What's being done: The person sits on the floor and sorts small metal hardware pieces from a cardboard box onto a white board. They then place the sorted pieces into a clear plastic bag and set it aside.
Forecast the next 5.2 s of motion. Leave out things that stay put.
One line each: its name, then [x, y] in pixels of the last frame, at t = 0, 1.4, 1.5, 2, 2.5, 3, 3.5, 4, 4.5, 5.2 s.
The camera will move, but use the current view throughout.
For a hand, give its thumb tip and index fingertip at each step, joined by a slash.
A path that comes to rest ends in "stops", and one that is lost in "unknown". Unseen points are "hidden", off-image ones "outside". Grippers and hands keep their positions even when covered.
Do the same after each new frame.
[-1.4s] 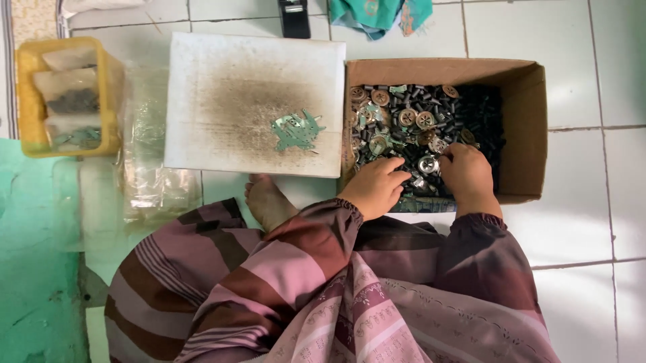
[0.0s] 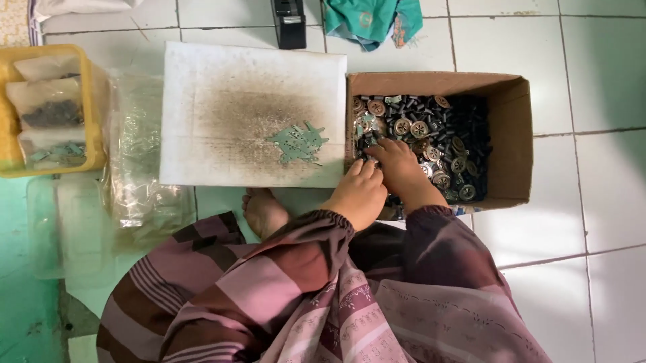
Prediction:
left hand: [380, 192]/[376, 189] [371, 194]/[359, 194] [377, 196]/[362, 198] stops
right hand: [378, 166]/[367, 149] [389, 154]/[380, 137] [420, 146]/[413, 131] [459, 157]/[454, 147] [455, 149]/[445, 139] [437, 150]/[439, 136] [436, 152]/[441, 139] [433, 152]/[443, 134] [441, 150]/[442, 133] [442, 162]/[439, 147]

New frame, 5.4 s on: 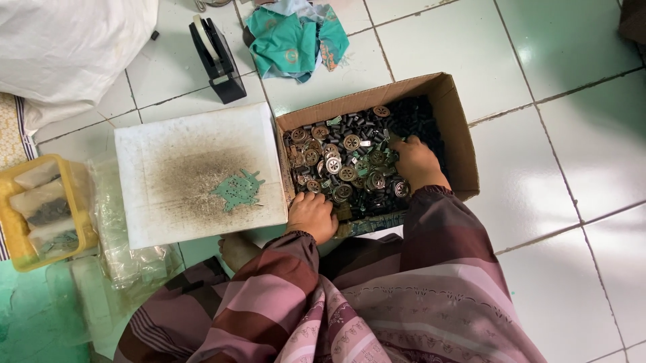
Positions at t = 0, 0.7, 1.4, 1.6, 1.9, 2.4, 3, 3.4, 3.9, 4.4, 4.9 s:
long flat metal piece: hidden [402, 166] [346, 206] [292, 202] [245, 175] [238, 165] stops
flat metal piece: hidden hidden hidden hidden hidden hidden hidden hidden hidden [394, 150] [268, 189]
left hand: [336, 214]/[325, 213] [337, 212]/[328, 207] [334, 209]/[337, 206] [283, 203]/[282, 189] [230, 201]/[227, 183] [271, 235]/[269, 220] [357, 214]/[351, 201] [355, 215]/[345, 205] [355, 213]/[343, 207] [357, 213]/[344, 215] [272, 227]/[262, 205]
right hand: [401, 162]/[394, 148] [401, 173]/[400, 165] [353, 203]/[350, 191] [314, 191]/[307, 188] [264, 168]/[258, 164] [379, 174]/[371, 166] [363, 197]/[362, 168] [366, 188]/[364, 172] [392, 161]/[400, 150] [396, 156]/[399, 150] [276, 192]/[279, 179]

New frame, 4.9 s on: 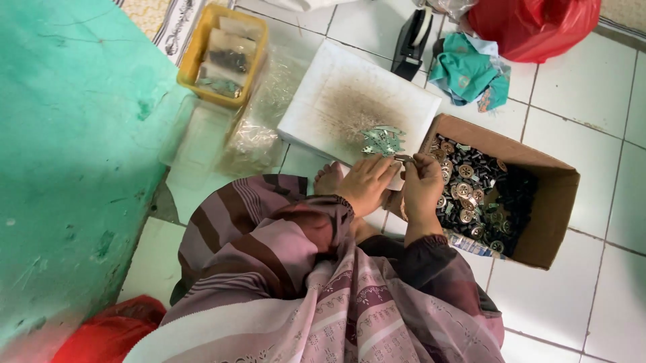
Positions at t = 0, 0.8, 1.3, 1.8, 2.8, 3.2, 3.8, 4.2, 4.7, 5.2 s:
clear plastic bag: hidden [261, 144] [261, 119] [251, 118] [367, 259] [371, 231] [387, 270] [434, 283] [368, 250] [342, 228]
left hand: [386, 186]/[396, 166] [236, 148]/[238, 143] [248, 145]/[248, 141] [248, 146]/[251, 148] [337, 241]/[342, 267] [353, 220]/[364, 226] [378, 253]/[367, 250] [409, 270]/[409, 279] [363, 276]/[366, 267] [332, 221]/[332, 221]
right hand: [411, 164]/[418, 157] [276, 168]/[273, 164] [257, 156]/[257, 151] [259, 171]/[258, 167] [384, 275]/[379, 282] [407, 287]/[404, 289] [437, 295]/[458, 282] [455, 310]/[460, 306] [371, 275]/[375, 278] [347, 243]/[355, 226]

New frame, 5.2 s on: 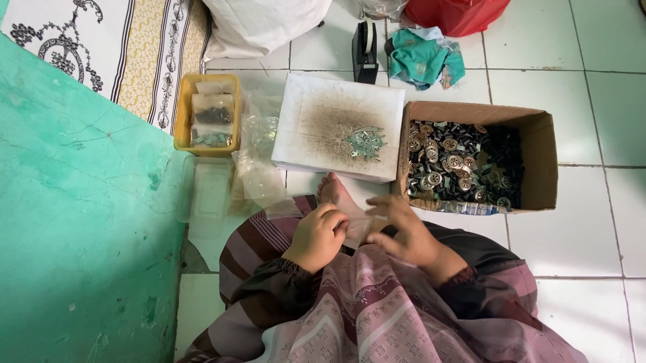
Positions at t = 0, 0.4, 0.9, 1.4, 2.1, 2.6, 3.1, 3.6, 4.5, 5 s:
clear plastic bag: [355, 224] [348, 199] [348, 201] [345, 209] [341, 236] [345, 234] [350, 227] [348, 198] [372, 209] [357, 217]
small bunch of flat metal pieces: hidden [372, 146] [375, 144] [372, 145] [368, 140] [366, 143] [370, 147] [380, 132] [373, 204] hidden
left hand: [344, 221]/[344, 220] [330, 203]/[342, 205] [333, 197]/[345, 197] [330, 208]/[343, 205] [324, 240]/[335, 231] [324, 243]/[338, 233] [329, 239]/[341, 228] [336, 203]/[347, 191] [362, 204]/[378, 188] [348, 217]/[363, 203]
right hand: [363, 234]/[365, 218] [371, 153]/[384, 139] [373, 153]/[381, 139] [373, 153]/[376, 143] [369, 150]/[372, 137] [372, 152]/[372, 140] [377, 150]/[374, 148] [385, 141]/[386, 136] [386, 204]/[382, 203] [367, 212]/[368, 218]

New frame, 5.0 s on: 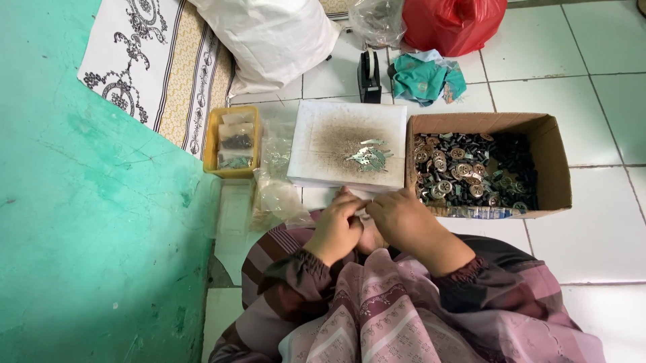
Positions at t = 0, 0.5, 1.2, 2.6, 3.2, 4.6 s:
clear plastic bag: [365, 217] [353, 209] [356, 209] [350, 185] [356, 205] [324, 194]
small bunch of flat metal pieces: [373, 159] [373, 159] [370, 158] [375, 164] [366, 172] hidden
left hand: [357, 217]/[370, 203] [334, 221]/[349, 203] [339, 224]/[352, 204] [328, 194]/[343, 175] [340, 195]/[352, 178] [308, 198]/[319, 177]
right hand: [374, 211]/[375, 218] [369, 174]/[367, 167] [376, 166]/[373, 156] [383, 165]/[380, 159] [367, 176]/[370, 169] [388, 164]/[387, 162]

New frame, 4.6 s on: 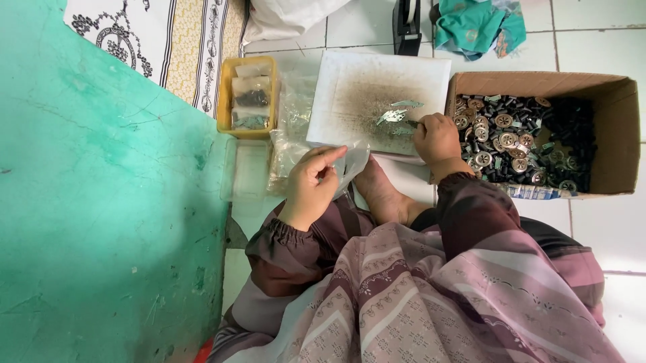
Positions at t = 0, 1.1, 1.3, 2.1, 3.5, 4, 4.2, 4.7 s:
clear plastic bag: [350, 165] [406, 182] [400, 189] [359, 180] [369, 178] [371, 184] [370, 180] [377, 184]
left hand: [331, 170]/[346, 146] [376, 188]/[396, 163] [373, 190]/[392, 166] [320, 173]/[321, 146] [348, 183]/[358, 159] [350, 186]/[359, 162] [350, 187]/[360, 162] [356, 189]/[372, 167]
right hand: [423, 127]/[421, 126] [391, 210]/[387, 205] [386, 208]/[385, 209] [431, 204]/[430, 203] [489, 205]/[493, 199] [491, 204]/[494, 195] [493, 196]/[495, 193] [434, 159]/[438, 149]

